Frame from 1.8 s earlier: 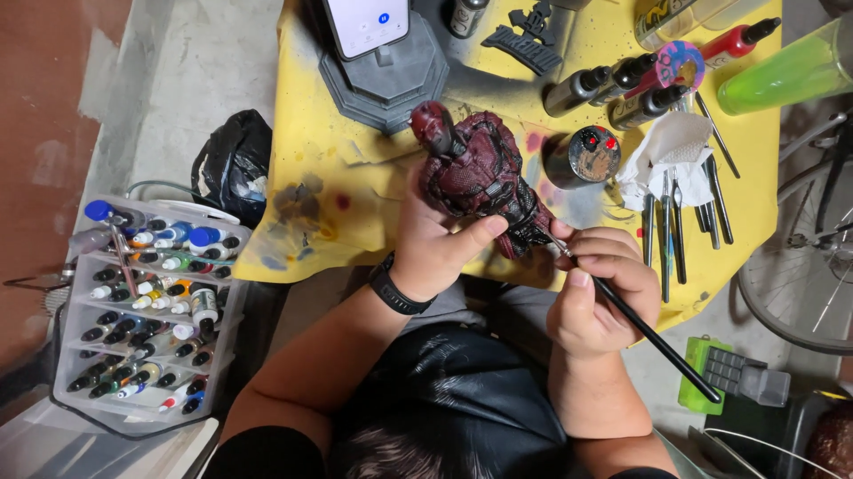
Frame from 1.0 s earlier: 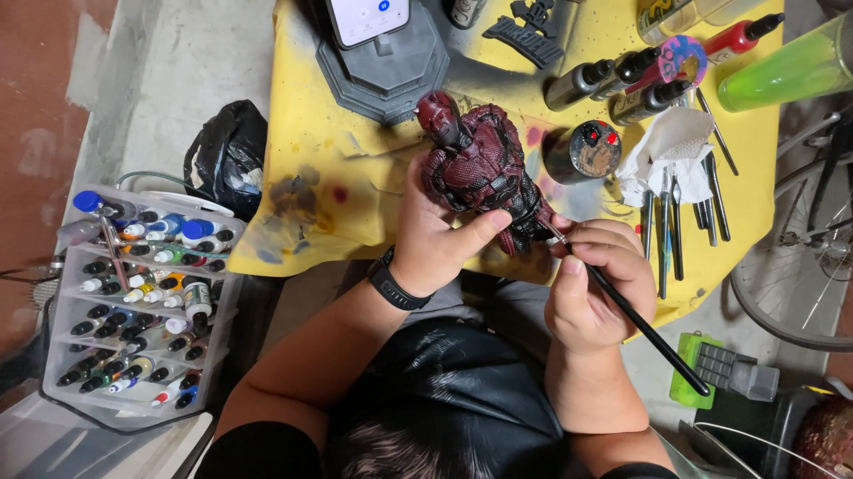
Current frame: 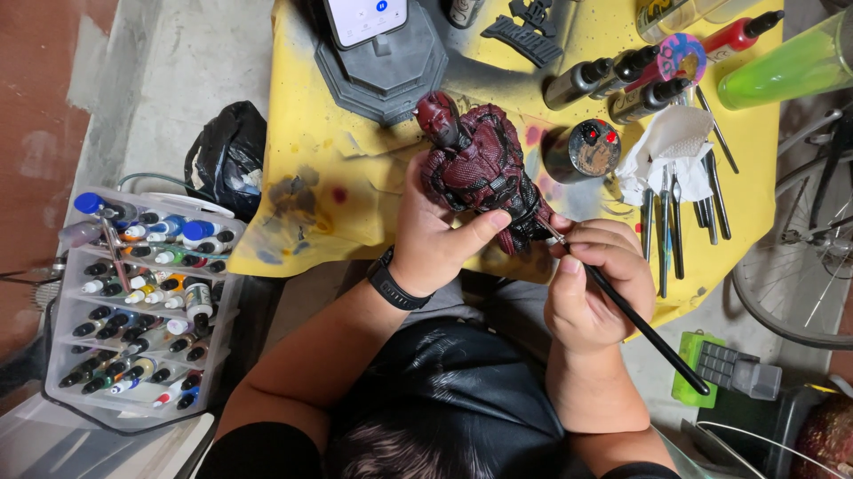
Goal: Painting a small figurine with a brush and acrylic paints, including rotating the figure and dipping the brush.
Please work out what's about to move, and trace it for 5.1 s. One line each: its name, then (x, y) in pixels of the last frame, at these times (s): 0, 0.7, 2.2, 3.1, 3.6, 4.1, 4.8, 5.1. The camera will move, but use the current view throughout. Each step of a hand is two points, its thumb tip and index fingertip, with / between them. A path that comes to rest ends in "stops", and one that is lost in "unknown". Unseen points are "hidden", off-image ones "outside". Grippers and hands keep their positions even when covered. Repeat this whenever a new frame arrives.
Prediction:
long black-handled paintbrush: (621, 305) (623, 306) (621, 306) (623, 307) (624, 308) (685, 291) (671, 242) (654, 304)
right hand: (565, 253)/(575, 252) (566, 256)/(576, 254) (567, 254)/(576, 253) (569, 254)/(579, 256) (570, 256)/(579, 258) (639, 235)/(646, 246) (620, 190)/(629, 191) (586, 266)/(596, 262)

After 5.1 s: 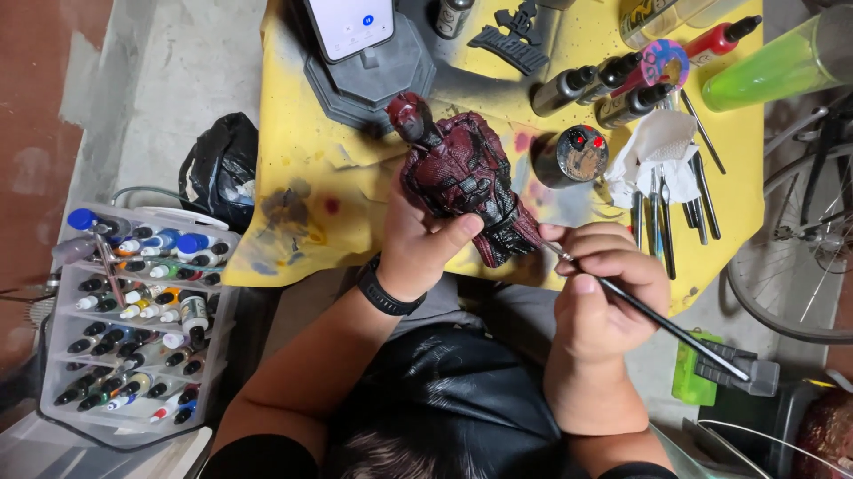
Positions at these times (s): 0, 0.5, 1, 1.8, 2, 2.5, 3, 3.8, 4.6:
long black-handled paintbrush: (641, 307) (632, 313) (629, 312) (628, 312) (629, 312) (629, 312) (629, 313) (627, 315) (627, 330)
left hand: (483, 215)/(454, 157) (484, 214)/(451, 156) (485, 213)/(449, 156) (483, 213)/(450, 160) (485, 212)/(450, 158) (484, 214)/(451, 159) (484, 213)/(451, 159) (484, 215)/(451, 158) (479, 233)/(452, 164)
right hand: (574, 271)/(585, 266) (558, 258)/(567, 257) (555, 258)/(563, 256) (556, 258)/(564, 257) (558, 259)/(566, 258) (559, 259)/(567, 258) (558, 261)/(566, 260) (556, 262)/(564, 263) (559, 281)/(565, 280)

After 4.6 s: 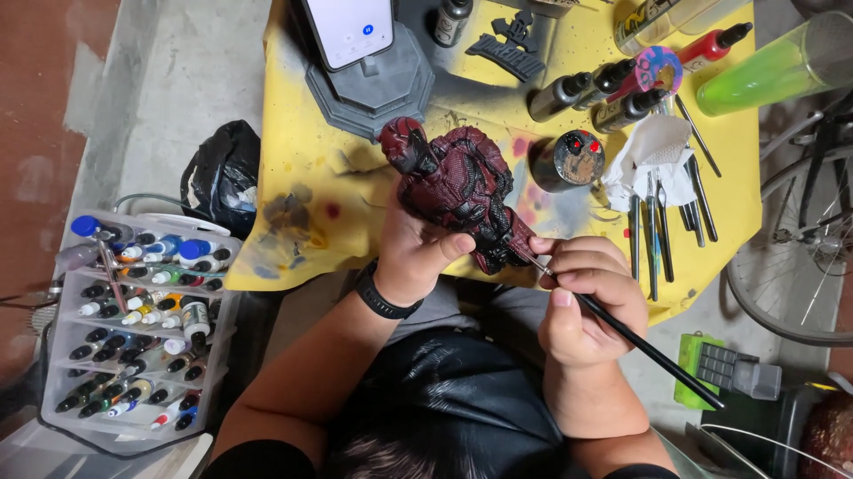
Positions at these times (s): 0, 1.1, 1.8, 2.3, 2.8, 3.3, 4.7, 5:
dark red and black figurine: (460, 190) (488, 206) (495, 220) (497, 220) (497, 220) (497, 220) (486, 196) (479, 189)
long black-handled paintbrush: (624, 331) (645, 296) (653, 291) (651, 293) (649, 293) (650, 290) (647, 301) (649, 305)
left hand: (477, 238)/(451, 170) (483, 250)/(467, 172) (486, 253)/(484, 171) (485, 253)/(484, 172) (486, 253)/(485, 172) (487, 253)/(487, 173) (478, 224)/(469, 162) (481, 210)/(467, 169)
right hand: (557, 284)/(562, 282) (599, 291)/(588, 287) (577, 292)/(571, 282) (574, 293)/(566, 282) (568, 292)/(561, 281) (573, 290)/(566, 279) (593, 283)/(593, 275) (588, 276)/(591, 267)

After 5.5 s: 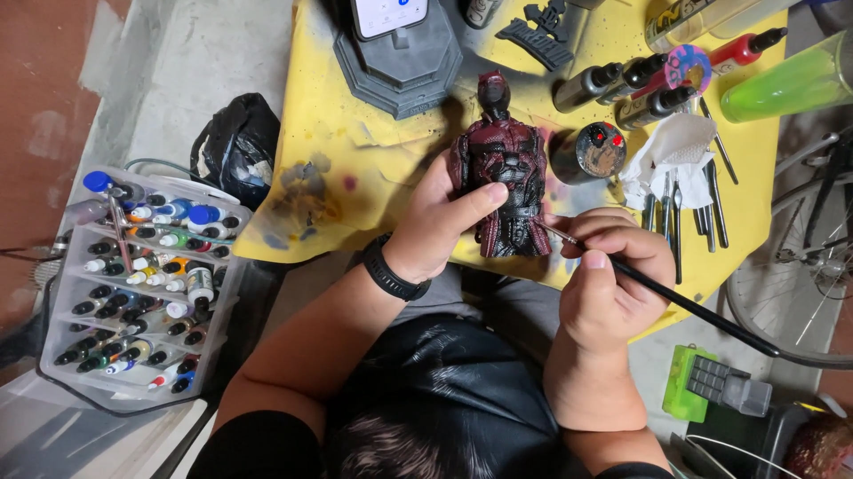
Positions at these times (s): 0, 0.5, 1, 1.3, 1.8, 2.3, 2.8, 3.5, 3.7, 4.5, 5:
dark red and black figurine: (504, 166) (504, 167) (503, 167) (503, 167) (503, 167) (503, 166) (504, 168) (503, 168) (503, 168) (482, 190) (482, 196)
long black-handled paintbrush: (657, 287) (653, 287) (652, 286) (651, 287) (650, 287) (654, 287) (654, 288) (656, 287) (656, 287) (647, 335) (641, 326)
left hand: (509, 185)/(495, 149) (509, 187)/(493, 151) (509, 186)/(494, 152) (509, 186)/(494, 152) (508, 186)/(494, 151) (508, 188)/(493, 152) (507, 189)/(494, 150) (509, 189)/(495, 150) (511, 189)/(497, 147) (493, 245)/(483, 164) (495, 249)/(488, 178)
right hand: (588, 247)/(591, 244) (582, 244)/(586, 244) (583, 247)/(586, 247) (582, 243)/(584, 244) (582, 245)/(586, 245) (587, 247)/(590, 246) (586, 245)/(589, 245) (588, 246)/(594, 247) (590, 246)/(597, 246) (583, 308)/(592, 296) (582, 307)/(588, 294)

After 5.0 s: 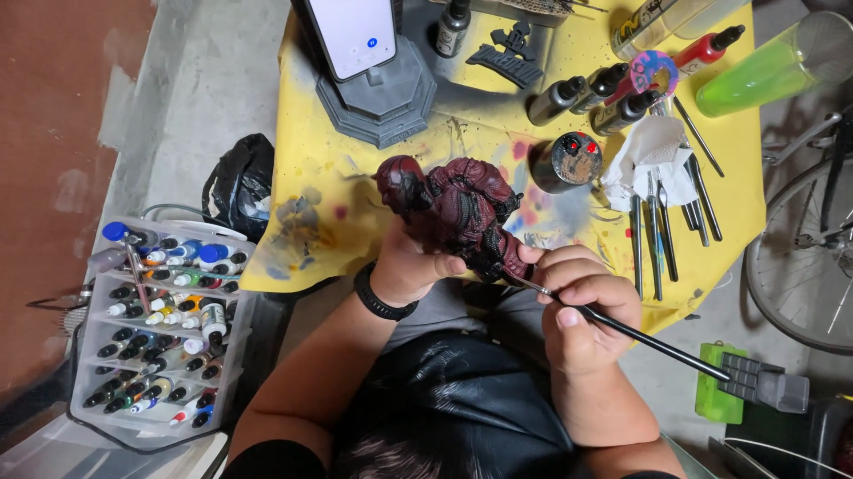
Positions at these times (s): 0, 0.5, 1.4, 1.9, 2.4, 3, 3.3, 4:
dark red and black figurine: (460, 214) (463, 195) (461, 201) (454, 201) (460, 208) stops
long black-handled paintbrush: (618, 327) (649, 236) (642, 283) (595, 268) (602, 274) (596, 275) stops
left hand: (478, 263)/(464, 196) (484, 248)/(431, 176) (489, 237)/(435, 182) (486, 226)/(434, 189) (488, 226)/(444, 194) (486, 228)/(442, 195) (486, 227)/(440, 195) (487, 236)/(441, 198)
right hand: (560, 312)/(567, 299) (601, 200)/(606, 195) (587, 254)/(591, 251) (561, 254)/(567, 245) (557, 247)/(563, 241) (548, 242)/(551, 242) stops

